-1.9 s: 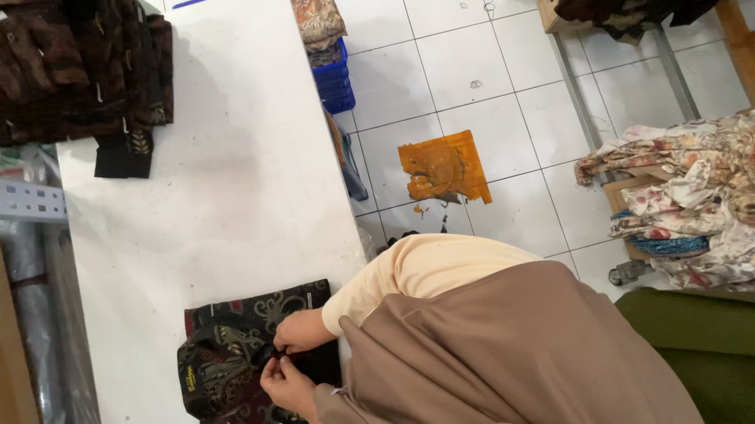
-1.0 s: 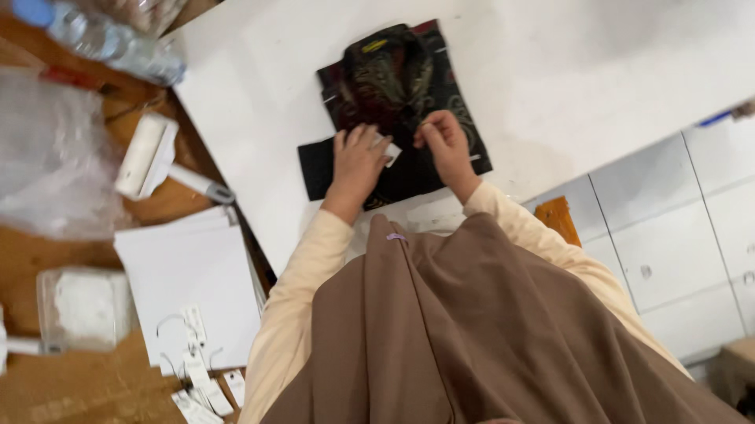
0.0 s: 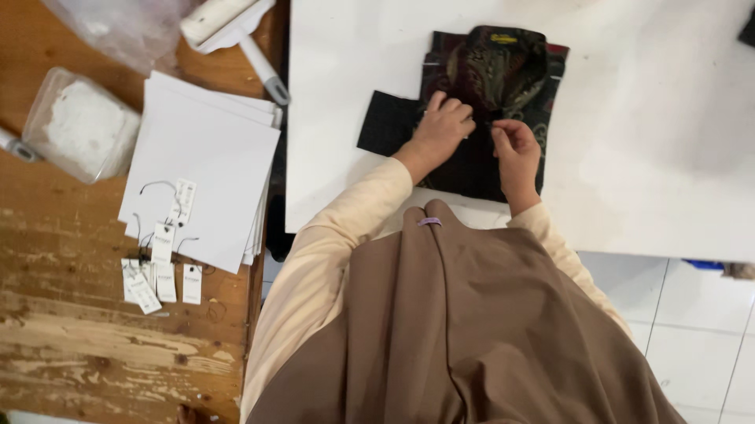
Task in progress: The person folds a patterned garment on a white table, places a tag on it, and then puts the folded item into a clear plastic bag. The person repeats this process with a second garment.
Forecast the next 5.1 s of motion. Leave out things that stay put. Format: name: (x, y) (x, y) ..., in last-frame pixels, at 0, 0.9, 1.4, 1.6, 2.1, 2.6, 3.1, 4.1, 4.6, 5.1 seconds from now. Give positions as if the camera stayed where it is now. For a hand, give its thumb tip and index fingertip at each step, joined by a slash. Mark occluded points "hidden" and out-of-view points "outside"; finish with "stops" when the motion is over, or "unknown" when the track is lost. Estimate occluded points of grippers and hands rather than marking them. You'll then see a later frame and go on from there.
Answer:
dark patterned folded shirt: (487, 112) (477, 107) (480, 107) (487, 106) (484, 105) (482, 101) (473, 70) stops
white hang tag: (455, 140) (457, 146) (461, 147) (467, 145) (465, 144) (461, 142) (434, 154) hidden hidden hidden
left hand: (464, 131)/(467, 129) (459, 123)/(463, 112) (463, 124)/(465, 123) (470, 125)/(475, 120) (474, 120)/(477, 112) (467, 120)/(470, 115) (434, 134)/(438, 126) outside/(11, 2) outside outside
right hand: (496, 129)/(495, 126) (483, 128)/(494, 112) (486, 131)/(495, 115) (483, 132)/(495, 115) (480, 128)/(497, 105) (478, 124)/(497, 107) (448, 133)/(463, 106) (358, 65)/(369, 15) (356, 56)/(369, 7) (356, 67)/(368, 17)

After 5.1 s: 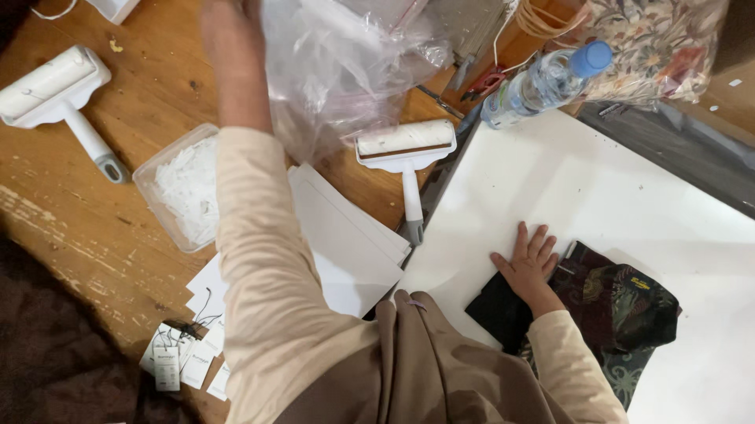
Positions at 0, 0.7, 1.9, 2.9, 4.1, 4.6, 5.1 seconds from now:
dark patterned folded shirt: (602, 330) (602, 330) (586, 344) (596, 352) (492, 338) (354, 346) (444, 324)
pack of clear plastic bags: (330, 47) (328, 32) (492, 220) stops
clear plastic bag: hidden hidden hidden hidden (551, 270) (511, 295) (650, 357)
left hand: (269, 16)/(264, 11) (338, 73)/(342, 66) (502, 335)/(496, 334) (546, 344)/(550, 324) outside/(446, 419) outside/(346, 420) (428, 402)/(422, 386)
right hand: (492, 254)/(524, 224) (487, 261)/(520, 230) (629, 421)/(619, 408) outside (574, 308)/(570, 302) (567, 303)/(562, 294) outside/(649, 394)

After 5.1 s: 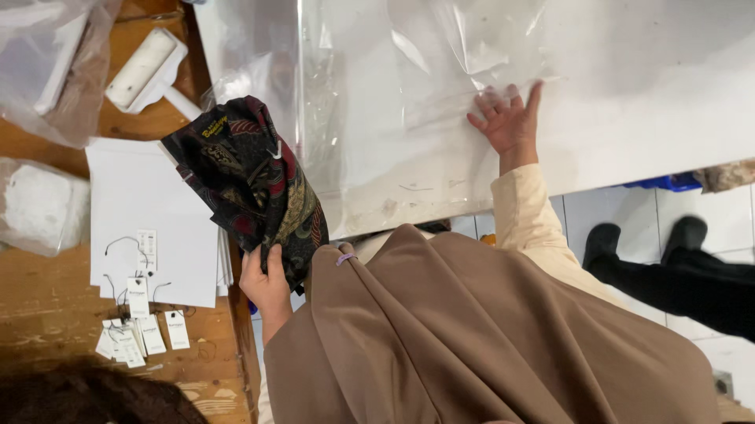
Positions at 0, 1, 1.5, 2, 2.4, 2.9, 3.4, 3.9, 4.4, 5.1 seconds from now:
dark patterned folded shirt: (254, 186) (424, 162) (472, 154) (504, 160) (496, 156) (487, 140) (484, 162) (464, 138) (433, 94) (450, 135)
clear plastic bag: (466, 53) (465, 29) outside (505, 57) (467, 45) (444, 53) (486, 11) (489, 35) (480, 22) (452, 47)
left hand: (276, 245)/(268, 240) (350, 195)/(359, 186) (416, 152)/(418, 158) (457, 147)/(458, 153) (451, 147)/(450, 151) (441, 145)/(441, 147) (421, 165)/(427, 168) (408, 153)/(407, 144) (404, 131)/(400, 125) (403, 123)/(388, 112)
right hand: (532, 83)/(504, 82) (505, 75)/(522, 58) (501, 49)/(510, 45) (514, 51)/(512, 42) (519, 45)/outside (493, 63)/(494, 56) outside/(541, 2) (513, 67)/(510, 54) (513, 80)/(503, 63) (511, 106)/(517, 93)

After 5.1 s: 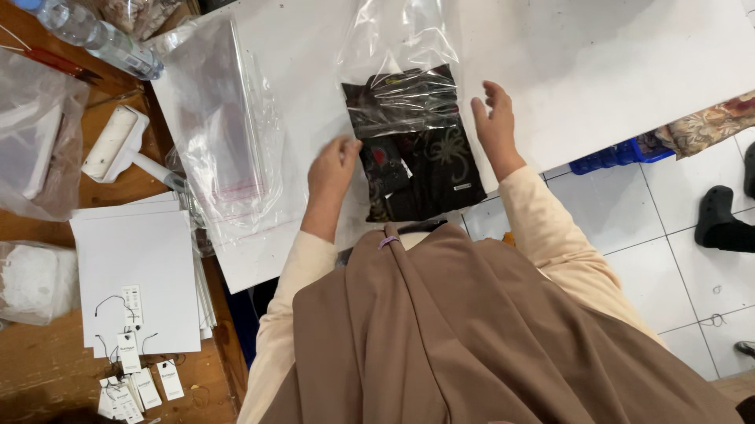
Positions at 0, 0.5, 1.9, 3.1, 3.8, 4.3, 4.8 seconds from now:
dark patterned folded shirt: (413, 144) (411, 157) (413, 149) (407, 154) (428, 167) (462, 179) (410, 139)
clear plastic bag: (398, 59) (385, 88) (409, 89) (397, 112) (426, 126) (442, 178) (410, 172)
left hand: (363, 141)/(349, 133) (356, 173)/(351, 164) (372, 144)/(352, 133) (359, 203)/(355, 195) (330, 124)/(330, 123) (419, 152)/(401, 75) (375, 163)/(330, 128)
right hand: (467, 104)/(471, 90) (464, 140)/(457, 144) (449, 150)/(456, 146) (466, 188)/(468, 186) (532, 68)/(544, 82) (440, 72)/(435, 56) (474, 148)/(476, 130)

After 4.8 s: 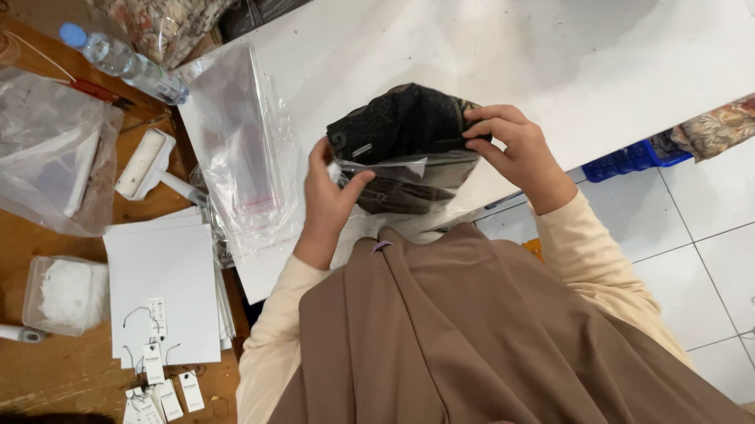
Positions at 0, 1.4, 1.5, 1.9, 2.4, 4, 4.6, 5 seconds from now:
dark patterned folded shirt: (403, 144) (386, 144) (400, 138) (397, 132) (401, 160) (403, 121) (402, 140) (395, 84)
clear plastic bag: (403, 174) (394, 158) (403, 139) (398, 134) (402, 161) (405, 122) (405, 141) (398, 85)
left hand: (370, 167)/(327, 135) (329, 174)/(323, 168) (335, 198)/(334, 193) (359, 179)/(338, 168) (359, 219)/(342, 201) (325, 134)/(319, 123) (341, 166)/(338, 160) (319, 76)/(296, 79)
right hand: (467, 151)/(467, 134) (458, 144)/(468, 129) (489, 161)/(498, 137) (446, 161)/(455, 150) (455, 195)/(459, 179) (458, 113)/(466, 102) (479, 125)/(482, 108) (493, 65)/(507, 24)

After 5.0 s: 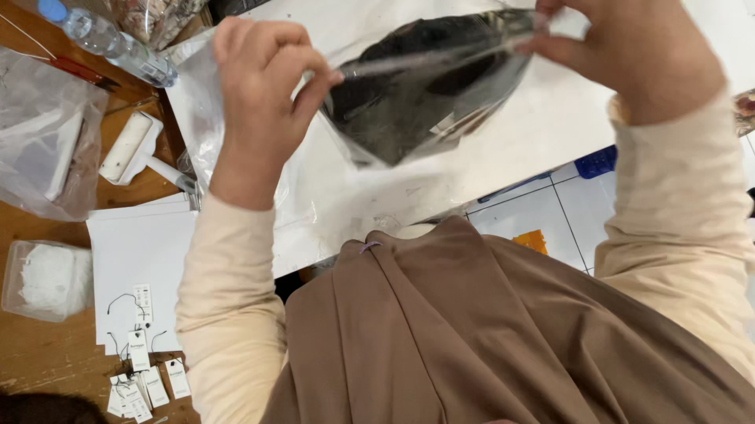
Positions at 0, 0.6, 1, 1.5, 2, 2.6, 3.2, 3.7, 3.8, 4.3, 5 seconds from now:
dark patterned folded shirt: (422, 88) (415, 101) (405, 129) stops
clear plastic bag: (422, 88) (416, 113) (415, 127) (415, 135) (414, 136) (416, 138) (414, 139) (407, 142) stops
left hand: (338, 73)/(313, 77) (400, 211)/(402, 190) (392, 198)/(391, 188) (355, 186)/(343, 175) (387, 191)/(390, 187) (346, 200)/(338, 193) (365, 192)/(365, 201) (396, 196)/(396, 190) (397, 198)/(398, 195) (394, 203)/(398, 200) (397, 212)/(401, 212)
right hand: (525, 72)/(544, 28) (408, 170)/(399, 134) (405, 179)/(396, 135) (406, 179)/(397, 134) (407, 179)/(396, 135) (402, 170)/(399, 133) (396, 165)/(392, 129) (407, 176)/(400, 129) stops

